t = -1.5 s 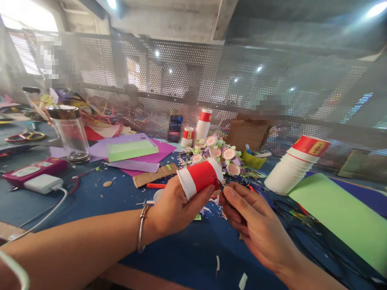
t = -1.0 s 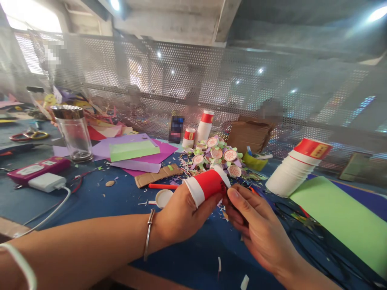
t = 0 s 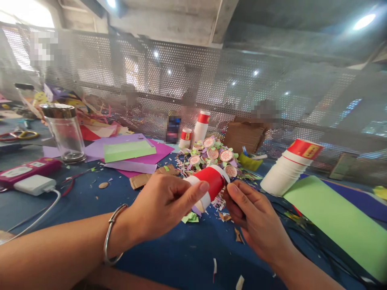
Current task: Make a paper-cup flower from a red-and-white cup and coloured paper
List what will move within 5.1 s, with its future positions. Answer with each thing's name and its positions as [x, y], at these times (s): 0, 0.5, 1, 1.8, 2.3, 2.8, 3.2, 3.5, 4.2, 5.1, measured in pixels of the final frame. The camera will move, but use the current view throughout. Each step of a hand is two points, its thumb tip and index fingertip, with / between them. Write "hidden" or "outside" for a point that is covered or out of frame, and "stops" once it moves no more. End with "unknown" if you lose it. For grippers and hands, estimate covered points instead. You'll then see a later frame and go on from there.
red-and-white paper cup: [207, 184] [200, 189] [199, 186] [200, 190] [200, 193] [194, 199] [193, 199] [194, 200] [189, 209] [207, 183]
small metal snips: [226, 185] [219, 193] [218, 192] [219, 195] hidden hidden hidden hidden hidden hidden
white paper cup base: hidden hidden hidden hidden hidden [207, 187] [206, 187] [208, 186] [201, 192] [187, 168]
left hand: [205, 182]/[186, 214] [214, 195]/[210, 189] [214, 203]/[208, 190] [214, 207]/[211, 192] [213, 214]/[210, 185] [206, 204]/[210, 182] [206, 205]/[209, 185] [208, 206]/[209, 184] [202, 204]/[198, 202] [196, 167]/[191, 159]
right hand: [227, 183]/[228, 202] [221, 190]/[225, 206] [218, 193]/[222, 209] [219, 195]/[222, 209] [216, 195]/[222, 211] [210, 199]/[215, 214] [209, 201]/[215, 214] [211, 201]/[218, 215] [204, 213]/[204, 216] [220, 189]/[224, 194]

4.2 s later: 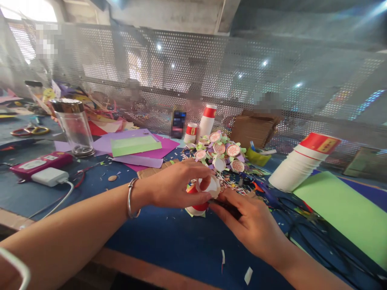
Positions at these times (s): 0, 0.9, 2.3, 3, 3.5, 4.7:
red-and-white paper cup: [197, 201] [215, 177] [222, 157] [232, 164] [228, 165] [218, 174]
white paper cup base: [209, 185] [194, 161] hidden hidden hidden [186, 192]
left hand: [210, 197]/[206, 195] [204, 161]/[199, 153] [216, 170]/[205, 167] [223, 179]/[217, 175] [224, 180]/[213, 179] [200, 185]/[200, 172]
right hand: [212, 206]/[212, 209] [229, 183]/[233, 188] [225, 186]/[222, 191] [228, 186]/[223, 193] [225, 186]/[224, 197] [228, 181]/[233, 182]

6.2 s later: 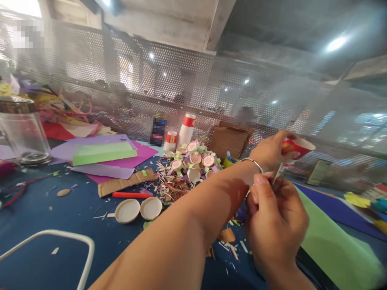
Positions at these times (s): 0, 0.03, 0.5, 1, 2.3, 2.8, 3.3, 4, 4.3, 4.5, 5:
red-and-white paper cup: [296, 150] [296, 150] [290, 158] [274, 164] stops
small metal snips: [278, 175] [280, 175] [281, 176] [283, 173] hidden hidden [208, 180] [220, 186] [207, 207] [197, 217] [191, 213]
white paper cup base: [151, 208] [151, 208] [151, 208] [151, 208] [151, 208] [151, 208] [151, 208] [151, 208] [151, 208] [151, 208] [157, 182]
red-and-white paper cup with gold print: [171, 140] [171, 140] [171, 140] [171, 140] [174, 121] [173, 154] [167, 128] [168, 137] [168, 141] stops
left hand: [299, 154]/[295, 140] [299, 154]/[293, 140] [291, 163]/[287, 148] [216, 133]/[215, 129] [172, 117]/[171, 118] [162, 149]/[165, 153] [161, 125]/[161, 120] [178, 135]/[180, 136] [166, 167]/[167, 170] [148, 196]/[150, 196] [152, 177]/[152, 178]
right hand: [257, 179]/[253, 180] [258, 179]/[254, 180] [262, 177]/[259, 180] [261, 174]/[265, 180] unknown

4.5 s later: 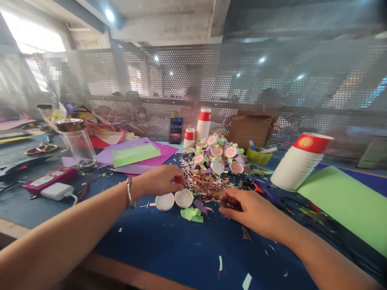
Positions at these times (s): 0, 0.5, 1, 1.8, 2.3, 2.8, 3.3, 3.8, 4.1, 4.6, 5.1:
small metal snips: [230, 203] [223, 200] [226, 189] [228, 186] [217, 193] [215, 194] [213, 197] [214, 195] [214, 195] [216, 196] [225, 197]
white paper cup base: [184, 198] [185, 175] [205, 187] [203, 181] [202, 180] [204, 181] [204, 183] [204, 185] [205, 186] [204, 187] [205, 205]
left hand: [181, 187]/[183, 187] [182, 170]/[182, 171] [204, 191]/[205, 178] [211, 200]/[203, 173] [205, 194]/[206, 170] [206, 196]/[208, 172] [208, 199]/[210, 175] [206, 201]/[212, 177] [205, 202]/[213, 180] [205, 202]/[212, 178] [215, 200]/[212, 216]
right hand: [221, 208]/[224, 208] [214, 206]/[216, 204] [213, 187]/[214, 188] [221, 186]/[219, 191] [211, 197]/[211, 199] [210, 198]/[214, 205] [210, 201]/[217, 213] [214, 196]/[216, 206] [213, 197]/[215, 208] [216, 196]/[220, 209] [213, 203]/[214, 200]

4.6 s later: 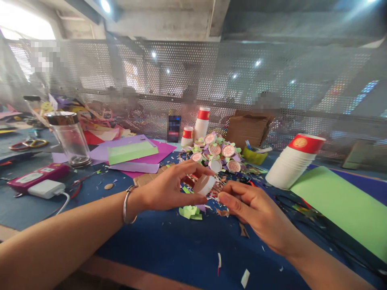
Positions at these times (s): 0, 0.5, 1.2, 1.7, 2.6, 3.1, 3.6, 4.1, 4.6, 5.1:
small metal snips: [218, 194] [226, 195] [230, 195] [233, 188] [226, 196] [227, 198] [228, 199] [227, 199] [229, 198] [224, 188]
white paper cup base: [204, 184] [205, 203] [207, 210] [210, 204] [208, 197] [209, 199] [208, 198] [207, 198] [208, 198] [205, 191]
left hand: [207, 200]/[214, 176] [218, 197]/[213, 213] [215, 210]/[210, 215] [217, 207]/[214, 212] [217, 199]/[214, 208] [218, 201]/[216, 210] [217, 200]/[209, 211] [215, 202]/[212, 212] [215, 202]/[207, 212] [215, 196]/[213, 199]
right hand: [218, 193]/[221, 207] [214, 200]/[215, 198] [214, 197]/[217, 204] [220, 195]/[221, 199] [218, 200]/[220, 201] [219, 202]/[223, 206] [220, 204]/[221, 207] [219, 203]/[219, 205] [220, 201]/[224, 206] [219, 192]/[220, 195]

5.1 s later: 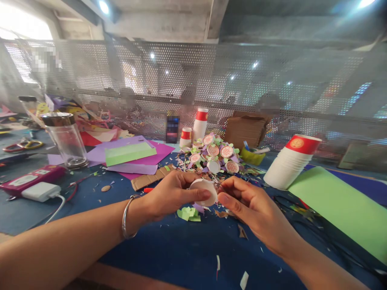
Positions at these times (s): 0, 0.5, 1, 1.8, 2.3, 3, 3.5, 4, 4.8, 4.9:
small metal snips: [223, 189] [225, 194] [224, 200] [224, 184] [227, 187] [229, 191] [227, 187] [220, 189] stops
white paper cup base: [203, 193] [204, 196] [203, 197] [203, 191] [210, 191] [210, 202] [198, 181] [201, 189] [204, 193] [204, 192]
left hand: [214, 198]/[211, 200] [210, 200]/[207, 206] [211, 202]/[205, 210] [214, 194]/[204, 184] [220, 210]/[215, 182] [211, 219]/[216, 192] [203, 202]/[205, 173] [207, 211]/[209, 178] [205, 208]/[221, 183] [206, 209]/[220, 181]
right hand: [217, 193]/[218, 196] [215, 201]/[217, 204] [214, 201]/[226, 214] [218, 189]/[218, 193] [215, 193]/[217, 196] [217, 194]/[220, 198] [220, 192]/[216, 190] [215, 194]/[213, 199] [218, 194]/[220, 206] [218, 193]/[219, 204]

